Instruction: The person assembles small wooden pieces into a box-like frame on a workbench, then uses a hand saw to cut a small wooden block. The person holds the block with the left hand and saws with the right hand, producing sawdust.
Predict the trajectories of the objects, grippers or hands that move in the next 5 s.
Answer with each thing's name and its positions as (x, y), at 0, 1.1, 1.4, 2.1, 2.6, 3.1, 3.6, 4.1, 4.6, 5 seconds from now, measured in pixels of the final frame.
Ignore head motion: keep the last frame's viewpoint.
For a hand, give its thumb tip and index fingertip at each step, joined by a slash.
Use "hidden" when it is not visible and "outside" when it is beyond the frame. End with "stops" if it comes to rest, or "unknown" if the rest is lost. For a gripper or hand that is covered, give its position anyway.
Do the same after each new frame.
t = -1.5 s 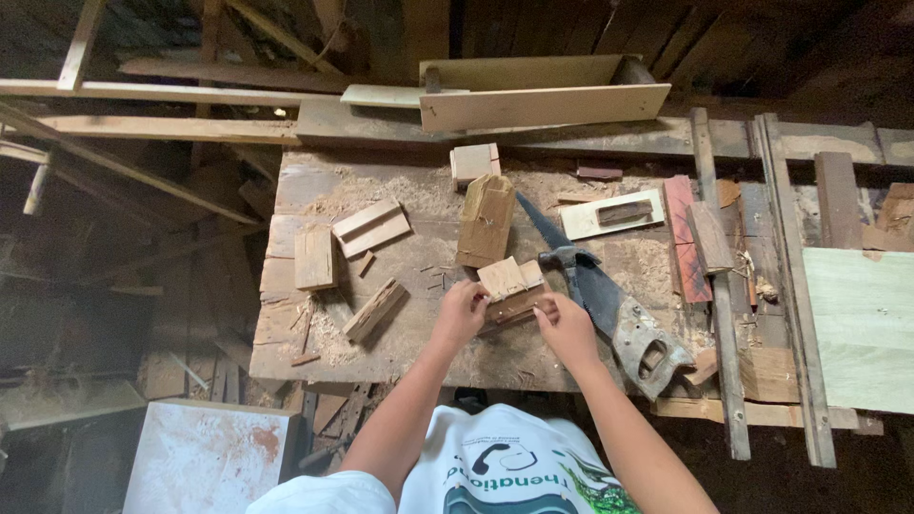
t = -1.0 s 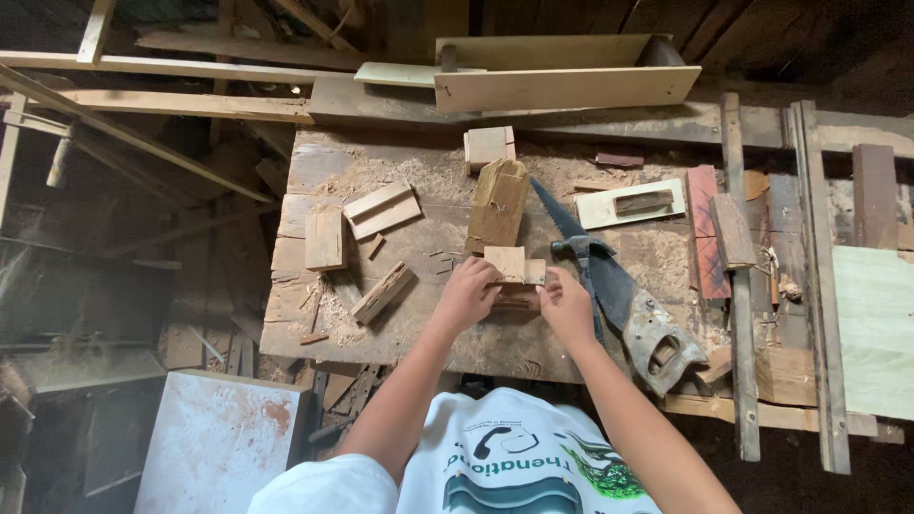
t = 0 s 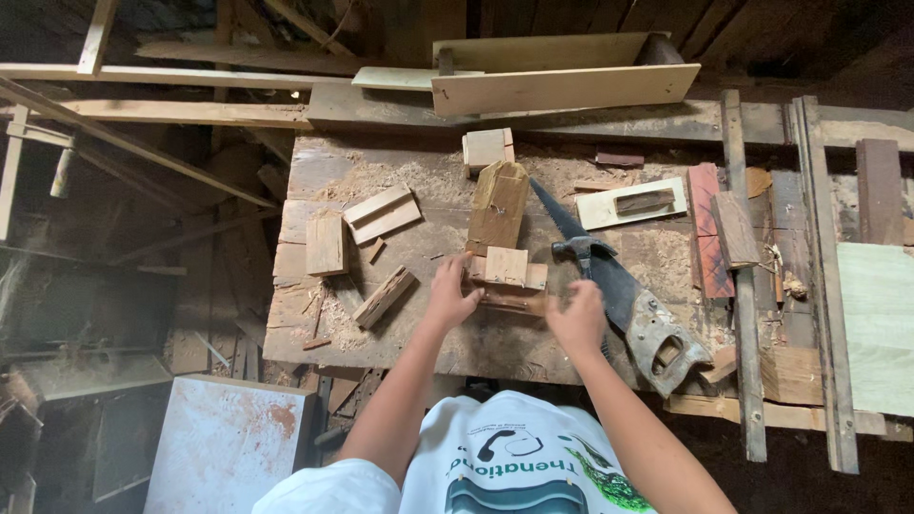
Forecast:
wooden box assembly with dark base: (508, 280) (516, 294) (519, 293) (515, 299) (517, 303) (519, 290) (522, 287) (533, 282) (512, 281) (512, 281)
claw hammer: (586, 271) (595, 318) (570, 315) (558, 323) (560, 327) (560, 338) (581, 325) (606, 280) (590, 268) (589, 266)
large thick wooden block: (497, 207) (497, 207) (497, 207) (497, 207) (497, 207) (497, 207) (497, 207) (497, 207) (497, 207) (512, 193)
left hand: (481, 294)/(467, 253) (509, 317)/(475, 264) (516, 328)/(476, 261) (517, 330)/(476, 267) (503, 339)/(477, 270) (523, 332)/(479, 275) (511, 315)/(466, 258) (520, 298)/(517, 251) (504, 276)/(485, 218) (527, 231)/(476, 179)
right hand: (552, 300)/(575, 287) (583, 353)/(588, 350) (570, 354)/(575, 346) (562, 361)/(572, 340) (566, 372)/(571, 351) (563, 373)/(567, 383) (576, 364)/(570, 378) (596, 318)/(606, 314) (588, 313)/(597, 300) (580, 320)/(588, 303)

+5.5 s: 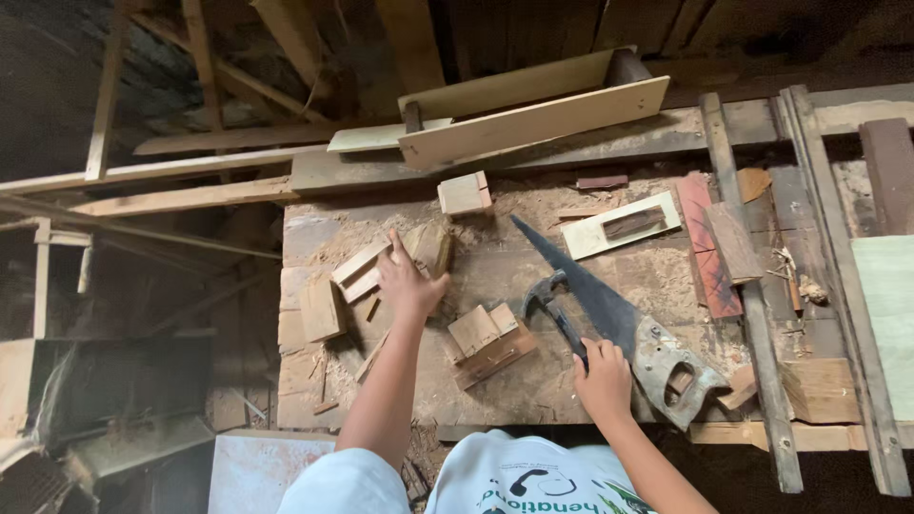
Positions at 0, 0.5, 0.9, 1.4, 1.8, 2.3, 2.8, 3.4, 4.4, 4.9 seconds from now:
wooden box assembly with dark base: (488, 343) (488, 343) (488, 343) (476, 331) (435, 340) (407, 356) (420, 351) stops
claw hammer: (561, 320) (576, 311) (563, 329) (537, 362) (537, 362) (537, 362) (561, 360) (588, 344) (583, 335) (583, 335)
small three-sided wooden frame: (464, 194) (488, 184) (558, 308) (574, 333) (531, 348) (518, 347) (524, 358) stops
pale board with dark wooden handle: (621, 226) (621, 226) (621, 226) (621, 226) (621, 226) (621, 226) (621, 226) (619, 224) (609, 241) (586, 314)
left hand: (448, 278)/(388, 227) (485, 203)/(471, 155) (549, 317)/(532, 287) (506, 363)/(490, 297) (456, 358)/(432, 300) (459, 349)/(442, 318) (425, 286)/(426, 276) (591, 273)/(591, 248) (597, 251)/(608, 251) (561, 329)/(557, 310)
right hand: (576, 358)/(585, 341) (587, 376)/(595, 346) (562, 336)/(568, 306) (564, 361)/(566, 361) (525, 376)/(531, 371) (528, 374)/(535, 367) (604, 396)/(617, 380) (584, 382)/(600, 373) (609, 353)/(622, 334) (583, 353)/(584, 326)

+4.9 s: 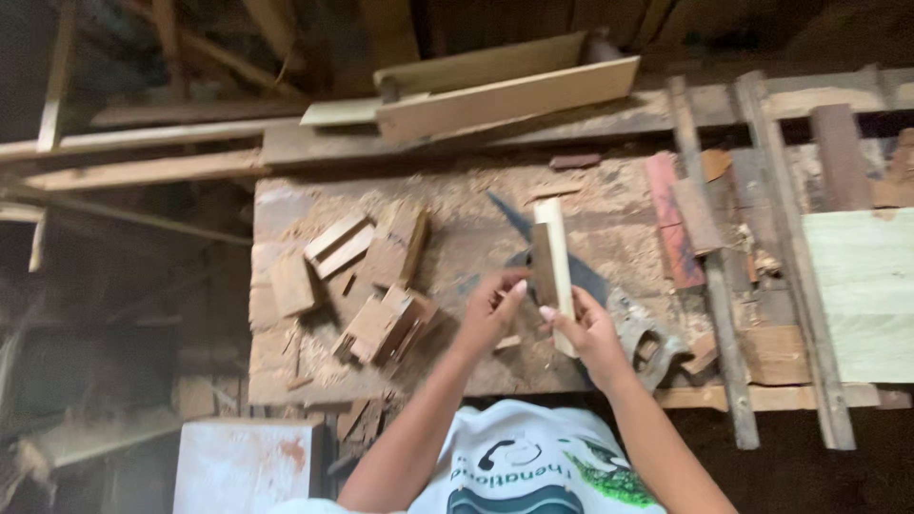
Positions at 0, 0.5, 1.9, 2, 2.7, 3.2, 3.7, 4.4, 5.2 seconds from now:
small three-sided wooden frame: (504, 331) (490, 308) (504, 335) (507, 325) (488, 314) (492, 323) (492, 323) (487, 334) (488, 317)
pale board with dark wooden handle: (553, 276) (518, 301) (527, 295) (536, 301) (510, 320) (514, 329) (507, 284) (505, 292) (515, 296)
left hand: (527, 289)/(523, 272) (479, 340)/(473, 280) (526, 302)/(517, 291) (519, 321)/(508, 273) (491, 345)/(476, 286) (490, 354)/(478, 289) (487, 357)/(483, 291) (479, 366)/(483, 302) (483, 349)/(468, 287)
right hand: (547, 310)/(550, 286) (525, 341)/(530, 315) (530, 341)/(535, 308) (536, 347)/(546, 312) (513, 363)/(530, 327) (523, 330)/(522, 305) (515, 286)/(517, 261) (516, 298)/(519, 272) (531, 294)/(531, 272)

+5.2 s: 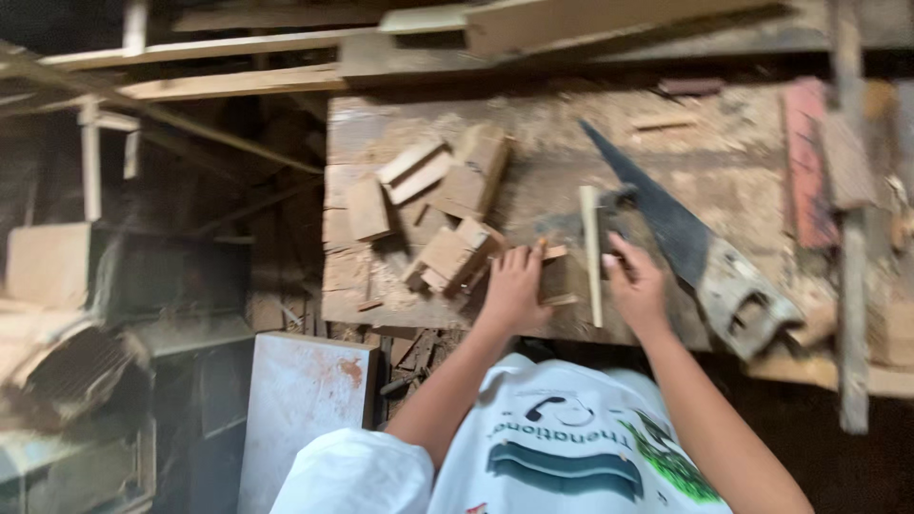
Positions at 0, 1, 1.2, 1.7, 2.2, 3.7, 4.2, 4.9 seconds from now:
small three-sided wooden frame: (554, 276) (529, 277) stops
pale board with dark wooden handle: (594, 256) (677, 189) (684, 198) stops
small rectangular wooden block: (368, 208) (338, 204) (340, 200) (383, 197) (386, 208) hidden (378, 227) (378, 227)
thin flat wooden panel: (416, 171) (416, 171) (416, 171) (416, 171) (416, 171) (428, 143) (574, 234) (594, 251)
narrow yellowish wooden strip: (410, 161) (410, 161) (410, 161) (410, 161) (410, 161) (421, 133) (551, 233) (574, 247)
left hand: (544, 308)/(537, 241) (346, 207)/(330, 209) (329, 213)/(337, 205) (390, 222)/(358, 211) (398, 228)/(354, 210) (440, 161)/(438, 156) (565, 286)/(555, 247) (583, 290)/(568, 248)
right hand: (607, 256)/(610, 232) (656, 225)/(665, 201) (646, 257)/(653, 236) (613, 292)/(617, 274) (600, 313)/(593, 298) (619, 312)/(614, 299) (564, 249)/(550, 232) (589, 271)/(581, 242)

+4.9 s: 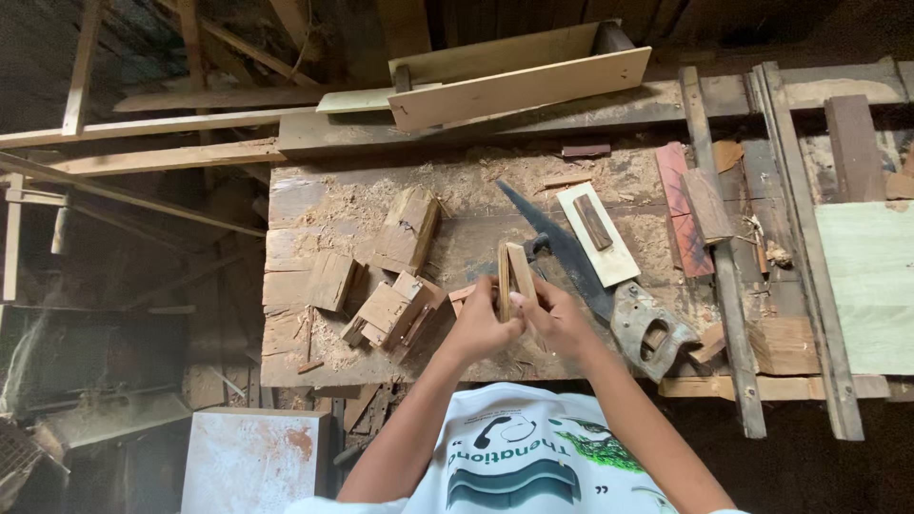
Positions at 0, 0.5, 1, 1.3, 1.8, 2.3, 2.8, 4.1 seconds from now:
thin flat wooden panel: (523, 283) (523, 277) (529, 282) (531, 279) (524, 273) (526, 265) (534, 247) (589, 205)
narrow yellowish wooden strip: (504, 280) (507, 270) (504, 268) (507, 262) (503, 259) (498, 253) (499, 239) (452, 181)
left hand: (515, 318)/(501, 282) (514, 290)/(513, 273) (500, 294)/(505, 268) (503, 292)/(509, 267) (498, 293)/(508, 258) (489, 284)/(499, 245) (489, 267)/(500, 234) (431, 223)/(438, 169)
right hand: (516, 300)/(510, 276) (516, 293)/(513, 261) (517, 293)/(511, 279) (523, 295)/(525, 261) (521, 309)/(518, 269) (524, 297)/(521, 265) (538, 285)/(536, 274) (605, 228)/(586, 222)

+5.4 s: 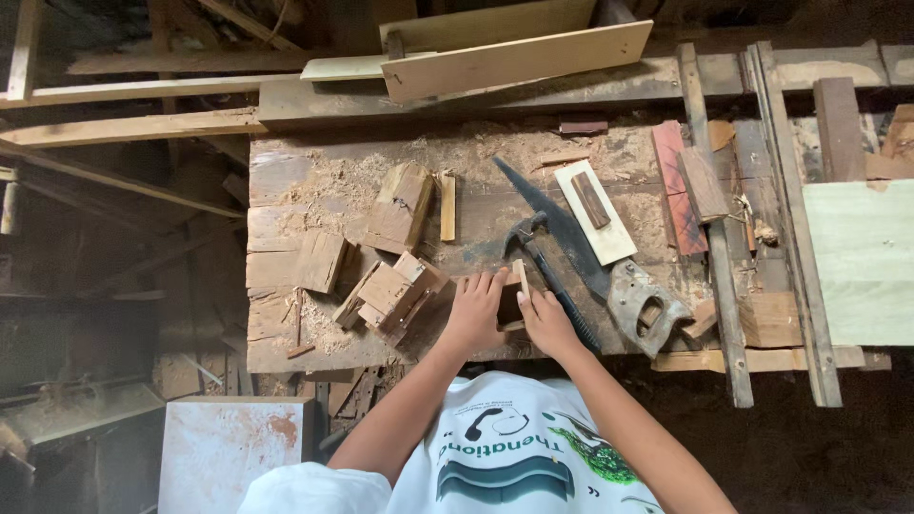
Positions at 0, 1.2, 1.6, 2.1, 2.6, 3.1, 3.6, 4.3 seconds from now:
small three-sided wooden frame: (507, 303) (515, 303) (515, 304) (511, 290) (508, 268) (504, 268) (482, 263) (473, 270)
pale board with dark wooden handle: (594, 211) (594, 211) (594, 211) (594, 211) (602, 194) (626, 178) (632, 187) (632, 187)
thin flat wooden panel: (524, 290) (525, 296) (531, 296) (526, 286) (518, 294) (514, 288) (502, 276) (490, 274)
hand saw: (590, 266) (590, 266) (590, 266) (594, 259) (614, 245) (652, 205) (573, 266) (552, 268)
left hand: (496, 331)/(498, 271) (502, 333)/(509, 273) (503, 338)/(511, 271) (538, 306)/(486, 261) (500, 303)/(501, 244) (502, 301)/(496, 247) (500, 294)/(469, 251) (502, 271)/(466, 269)
right hand: (522, 299)/(524, 292) (530, 301)/(524, 294) (542, 298)/(544, 300) (611, 298)/(652, 267) (644, 271)/(666, 269) (673, 291)/(670, 297) (601, 346)/(600, 319) (581, 336)/(583, 313)

